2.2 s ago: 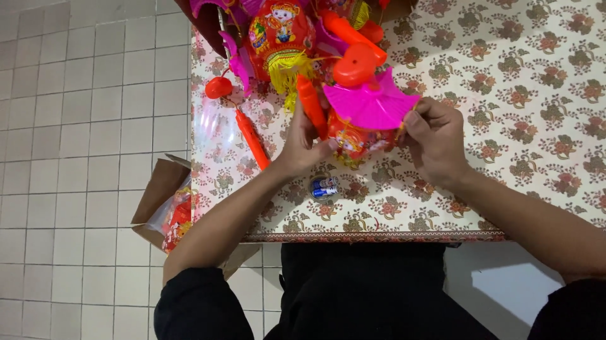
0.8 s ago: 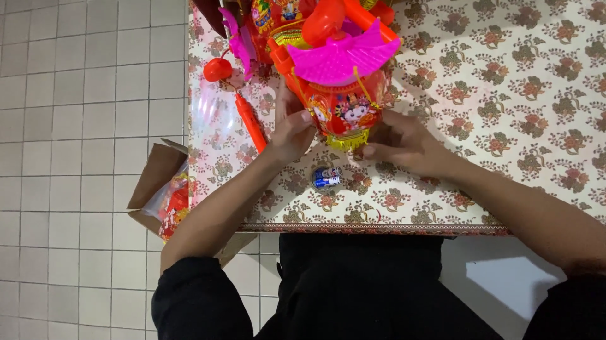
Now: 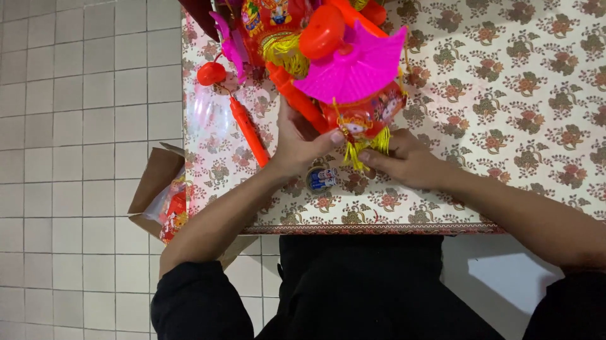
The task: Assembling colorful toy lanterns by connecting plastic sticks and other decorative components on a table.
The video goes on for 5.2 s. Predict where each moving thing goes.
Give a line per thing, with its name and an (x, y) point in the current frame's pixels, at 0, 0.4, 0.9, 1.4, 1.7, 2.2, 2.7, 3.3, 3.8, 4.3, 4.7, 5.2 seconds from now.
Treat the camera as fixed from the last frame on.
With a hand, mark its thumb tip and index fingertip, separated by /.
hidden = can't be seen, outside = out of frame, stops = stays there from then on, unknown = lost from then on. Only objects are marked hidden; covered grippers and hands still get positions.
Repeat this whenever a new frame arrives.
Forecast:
red toy lantern with pink roof: (358, 93) (336, 76) (339, 78) (361, 102) (361, 106) (365, 102) (367, 98) (365, 96) (349, 79) (345, 73) (368, 96) (346, 78)
orange lantern handle stick: (295, 96) (284, 93) (280, 93) (311, 111) (310, 113) (310, 116) (311, 122) (308, 122) (290, 109) (281, 95) (293, 103) (275, 93)
left hand: (342, 140)/(314, 84) (336, 134)/(303, 84) (333, 135)/(296, 80) (364, 151)/(323, 91) (363, 159)/(322, 97) (365, 147)/(319, 94) (367, 145)/(323, 93) (365, 140)/(316, 116) (349, 125)/(301, 98) (335, 122)/(296, 96) (335, 131)/(302, 100) (318, 121)/(292, 93)
right hand: (362, 159)/(363, 170) (358, 161)/(348, 137) (354, 170)/(366, 184) (367, 159)/(385, 132) (373, 153)/(381, 144) (382, 147)/(388, 139) (386, 146)/(400, 128) (395, 117)/(409, 108) (392, 122)/(390, 120) (394, 130)/(391, 119) (409, 109)/(402, 105) (392, 116)/(381, 121)

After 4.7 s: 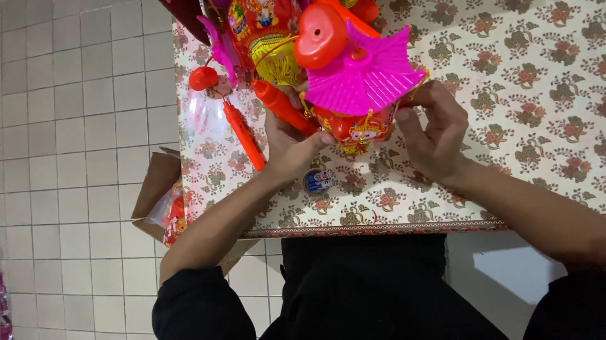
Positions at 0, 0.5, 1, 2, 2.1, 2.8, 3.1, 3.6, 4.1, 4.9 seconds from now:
red toy lantern with pink roof: (360, 96) (337, 79) (358, 104) (393, 81) (385, 82) (351, 84) (358, 96) (347, 85) (338, 79) (331, 75)
orange lantern handle stick: (283, 107) (264, 97) (282, 100) (298, 131) (298, 126) (288, 105) (301, 118) (290, 115) (283, 107) (277, 100)
left hand: (327, 134)/(293, 103) (309, 124)/(282, 96) (313, 137)/(302, 95) (341, 127)/(317, 121) (343, 125)/(316, 119) (343, 134)/(304, 84) (350, 140)/(309, 88) (347, 135)/(297, 88) (342, 124)/(295, 84) (343, 118)/(294, 88)
right hand: (402, 108)/(395, 104) (385, 116)/(374, 121) (406, 103)/(391, 103) (373, 135)/(404, 77) (370, 137)/(401, 79) (398, 127)/(431, 85) (372, 150)/(395, 117) (380, 123)/(384, 121) (375, 123)/(374, 133) (378, 127)/(374, 122)

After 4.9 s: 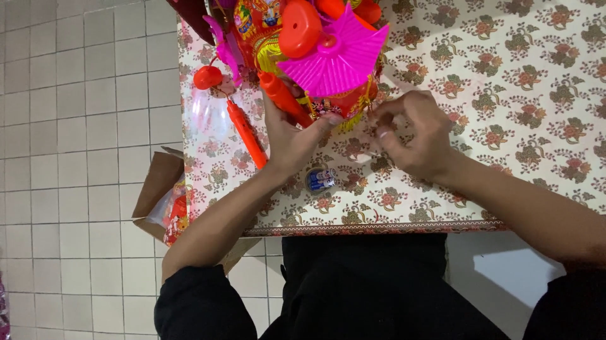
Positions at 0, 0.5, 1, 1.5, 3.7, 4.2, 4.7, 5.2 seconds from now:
red toy lantern with pink roof: (337, 74) (363, 68) (371, 81) (361, 80) (577, 7) (595, 4) outside outside
orange lantern handle stick: (284, 98) (296, 104) (295, 109) (298, 105) (523, 16) (558, 10) (601, 1) (601, 1)
left hand: (348, 116)/(300, 87) (313, 115)/(311, 96) (343, 120)/(309, 103) (296, 116)/(311, 87) (551, 5)/(538, 13) (588, 4)/outside (547, 50)/(556, 36) (334, 80)/(332, 92)
right hand: (382, 126)/(378, 121) (386, 130)/(398, 70) (375, 135)/(393, 65) (368, 125)/(389, 72) unknown

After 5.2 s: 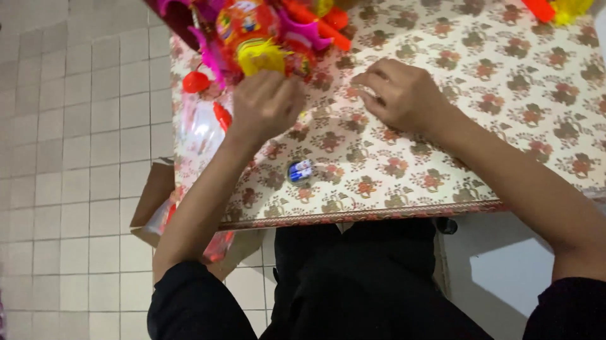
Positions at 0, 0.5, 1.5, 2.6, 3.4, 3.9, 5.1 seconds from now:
red toy lantern with pink roof: (299, 55) (276, 78) (421, 43) (424, 22) (413, 37) (388, 35) (388, 35)
orange lantern handle stick: hidden hidden (332, 62) (314, 96) (312, 112) (322, 118) (321, 132)
orange handle cap: hidden hidden hidden (340, 94) (331, 112) (343, 114) (340, 128)
red toy lantern with yellow fringe: (248, 24) (245, 44) (251, 39) (260, 34) stops
left hand: (299, 78)/(299, 89) (260, 78)/(257, 54) (268, 76)/(260, 52) (313, 103)/(312, 92) (316, 116)/(312, 106) (325, 126)/(317, 109) (324, 140)/(326, 133)
right hand: (357, 87)/(354, 80) (282, 95)/(277, 70) (440, 79)/(436, 57) (451, 6)/(421, 5) (440, 22)/(454, 18) (337, 124)/(340, 96) (333, 140)/(338, 117)

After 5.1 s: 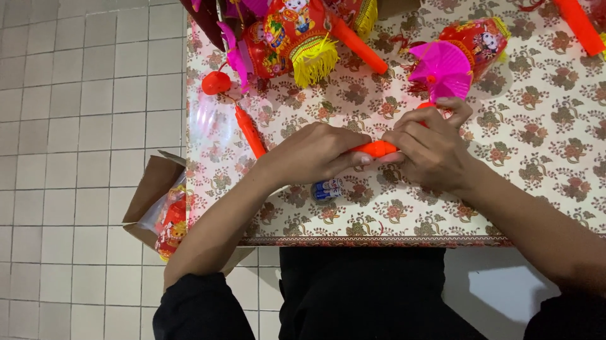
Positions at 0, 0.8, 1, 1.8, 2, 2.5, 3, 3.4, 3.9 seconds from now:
orange lantern handle stick: (363, 149) (369, 152) (360, 137) (369, 135) (369, 132) (369, 134) (370, 135) (369, 140) (361, 138)
orange handle cap: (386, 147) (380, 152) (385, 136) (393, 134) (394, 134) (393, 135) (393, 135) (386, 139) (390, 134)
left hand: (368, 161)/(368, 151) (370, 150)/(365, 155) (370, 148)/(365, 133) (367, 148)/(366, 125) (368, 142)/(363, 127) (369, 140)/(364, 126) (369, 145)/(368, 124) (371, 155)/(367, 131) (365, 127)/(370, 127)
right hand: (378, 161)/(383, 134) (381, 156)/(382, 142) (378, 142)/(381, 125) (381, 141)/(386, 126) (380, 138)/(385, 127) (383, 139)/(386, 128) (380, 139)/(384, 130) (379, 142)/(382, 136) (384, 142)/(388, 135)

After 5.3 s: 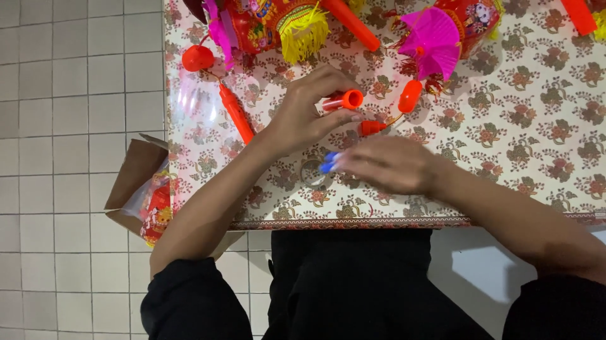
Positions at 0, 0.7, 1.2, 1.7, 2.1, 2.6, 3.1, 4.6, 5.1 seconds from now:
orange lantern handle stick: (343, 100) (351, 111) (353, 111) (356, 112) (348, 109) (354, 114) (358, 116) (353, 104) (353, 103)
orange handle cap: (373, 127) (373, 127) (373, 127) (373, 127) (375, 111) (372, 113) (377, 114) (384, 103) (386, 100)
pair of blue and white batteries: (331, 163) (375, 114) (388, 122) (371, 111) (365, 107) hidden hidden hidden hidden
left hand: (360, 114)/(360, 90) (358, 121)/(361, 101) (358, 118)/(363, 101) (364, 121)/(366, 102) (356, 119)/(353, 101) (361, 123)/(352, 113) (368, 124)/(359, 108) (359, 113)/(351, 94) (360, 115)/(352, 99)
right hand: (351, 164)/(340, 157) (384, 119)/(380, 104) (399, 132)/(414, 129) (394, 118)/(386, 114) (375, 120)/(372, 108) (370, 116)/(372, 105) (371, 121)/(371, 108) (387, 106)/(397, 100) (387, 105)/(401, 99)

